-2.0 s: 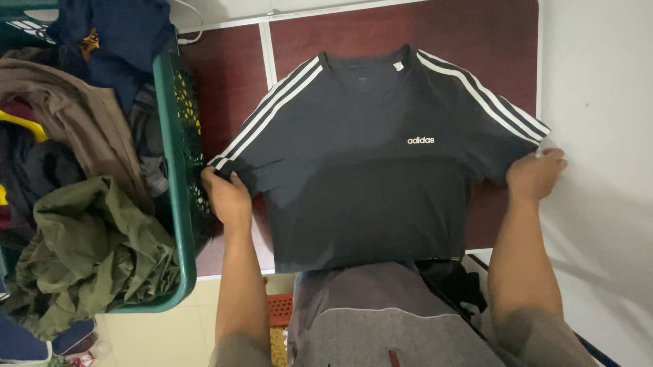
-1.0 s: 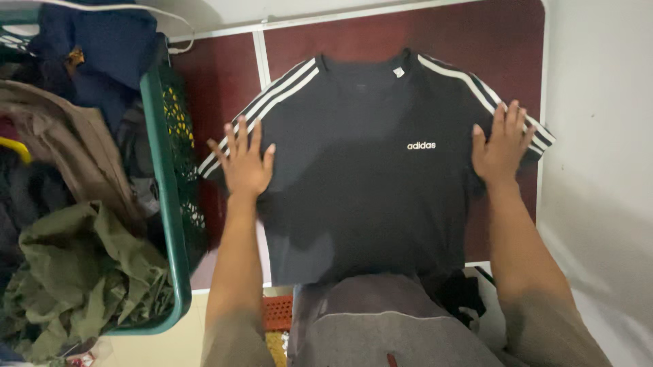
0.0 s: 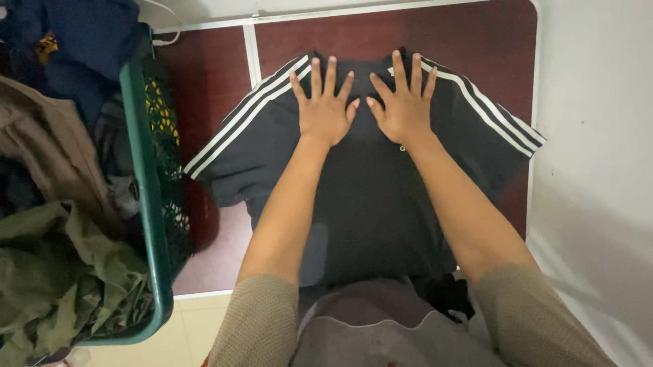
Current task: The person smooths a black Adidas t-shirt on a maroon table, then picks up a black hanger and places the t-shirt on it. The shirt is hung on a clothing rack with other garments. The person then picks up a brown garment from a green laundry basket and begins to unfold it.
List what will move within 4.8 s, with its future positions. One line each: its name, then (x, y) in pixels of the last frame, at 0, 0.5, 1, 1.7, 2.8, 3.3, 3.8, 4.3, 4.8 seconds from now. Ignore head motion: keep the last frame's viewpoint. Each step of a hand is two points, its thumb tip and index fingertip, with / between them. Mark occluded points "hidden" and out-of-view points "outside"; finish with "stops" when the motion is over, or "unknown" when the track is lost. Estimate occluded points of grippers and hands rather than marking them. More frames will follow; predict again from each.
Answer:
left hand: (356, 102)/(351, 73) (344, 159)/(335, 128) (306, 194)/(287, 167) (295, 258)/(283, 232) (300, 303)/(283, 279) (339, 290)/(337, 263) (287, 297)/(271, 274) (286, 295)/(269, 272) (237, 249)/(224, 241)
right hand: (369, 101)/(373, 75) (375, 158)/(385, 128) (435, 172)/(463, 149) (425, 239)/(450, 220) (410, 281)/(435, 263) (368, 277)/(380, 254) (347, 278)/(350, 253) (283, 222)/(278, 189) (269, 158)/(268, 122)

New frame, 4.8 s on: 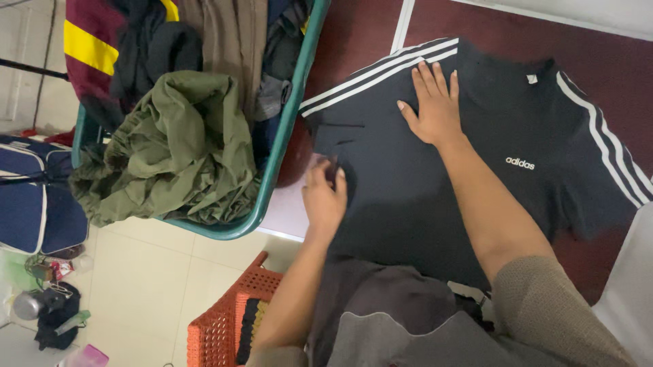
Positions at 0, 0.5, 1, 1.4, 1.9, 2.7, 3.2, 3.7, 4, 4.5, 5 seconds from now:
left hand: (341, 173)/(328, 163) (322, 158)/(315, 161) (321, 165)/(317, 147) (325, 148)/(315, 146) (322, 163)/(318, 135) (319, 143)/(304, 114) (373, 131)/(366, 95) (362, 140)/(341, 106) stops
right hand: (402, 103)/(417, 69) (414, 83)/(432, 50) (410, 84)/(433, 49) (409, 84)/(433, 49) (409, 83)/(433, 47) (406, 87)/(432, 48) (407, 89)/(431, 50) (407, 86)/(430, 47) (364, 118)/(368, 84) (407, 88)/(432, 53) (442, 165)/(467, 141)

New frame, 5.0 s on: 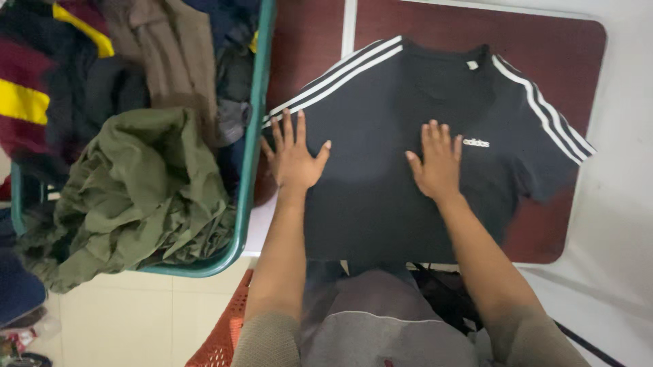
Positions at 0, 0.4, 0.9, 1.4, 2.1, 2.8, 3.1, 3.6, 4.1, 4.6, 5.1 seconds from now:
black Adidas t-shirt: (414, 163) (414, 163) (418, 176) (420, 176) (413, 178) (398, 174) stops
left hand: (327, 145)/(297, 111) (327, 141)/(298, 108) (398, 117)/(395, 88) (507, 135)/(526, 89) (510, 132)/(537, 93) (516, 151)/(530, 116) (524, 111)/(541, 81) (525, 113)/(534, 80) (515, 115)/(535, 83) (573, 167)/(596, 143) (573, 148)/(600, 128)
right hand: (408, 153)/(428, 124) (484, 164)/(511, 147) (583, 167)/(598, 171) (608, 161)/(609, 171) (598, 164)/(593, 182) (576, 159)/(599, 160) (519, 113)/(538, 88) (572, 154)/(594, 147) (571, 192)/(589, 200) (545, 201)/(577, 212) (564, 179)/(600, 178)

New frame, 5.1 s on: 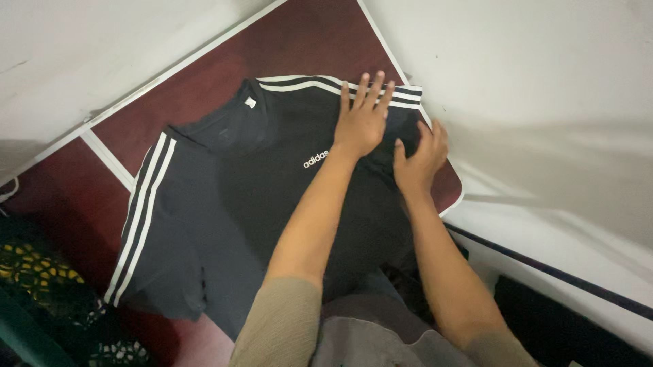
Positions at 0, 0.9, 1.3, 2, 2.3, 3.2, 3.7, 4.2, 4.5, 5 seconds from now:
left hand: (384, 112)/(390, 82) (313, 107)/(302, 75) (255, 141)/(235, 112) (179, 245)/(148, 229) (267, 256)/(242, 234) (290, 337)/(272, 312) outside/(209, 362) outside/(273, 354) (280, 366)/(285, 341) (319, 358)/(325, 335)
right hand: (398, 142)/(422, 122) (382, 119)/(397, 92) (370, 113)/(382, 88) (341, 144)/(349, 118) (272, 229)/(270, 203) (302, 314)/(296, 288) (355, 293)/(362, 276) (345, 341)/(337, 323) (346, 348)/(337, 325) (382, 354)/(373, 332)

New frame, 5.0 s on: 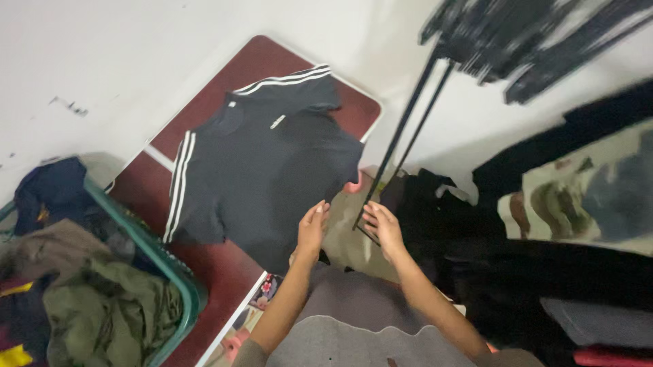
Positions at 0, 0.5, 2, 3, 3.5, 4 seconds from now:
left hand: (319, 208)/(324, 201) (359, 206)/(364, 203) outside outside outside outside
right hand: (376, 208)/(369, 204) (415, 224)/(409, 219) outside outside outside outside

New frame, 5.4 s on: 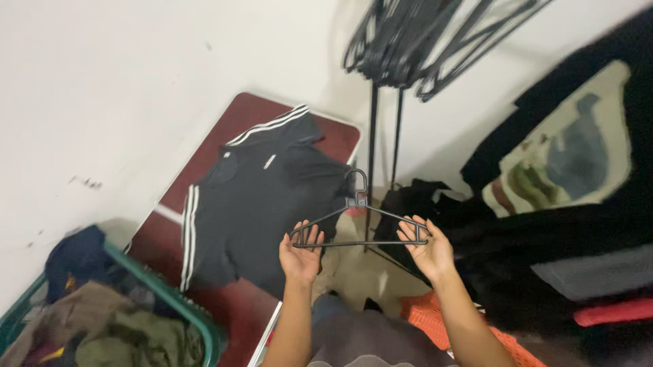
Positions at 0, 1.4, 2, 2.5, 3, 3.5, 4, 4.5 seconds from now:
black Adidas t-shirt: (267, 207) (267, 207) (258, 185) (250, 179) (252, 186) (249, 184) (247, 176) (239, 167)
black plastic hanger: (358, 222) (246, 192) (230, 130) (200, 156) (182, 160) (184, 156) (186, 129) (176, 115)
left hand: (286, 236)/(300, 224) (197, 239)/(208, 226) (178, 172)/(170, 173) (167, 159)/(168, 163) (167, 159)/(168, 164) (165, 154)/(161, 158) (162, 153)/(161, 158) (151, 136)/(146, 143)
right hand: (430, 221)/(415, 218) (278, 159)/(278, 163) (257, 102)/(258, 107) (221, 124)/(223, 127) (216, 133)/(221, 128) (211, 122)/(216, 123) (195, 115)/(197, 114) (188, 90)/(190, 89)

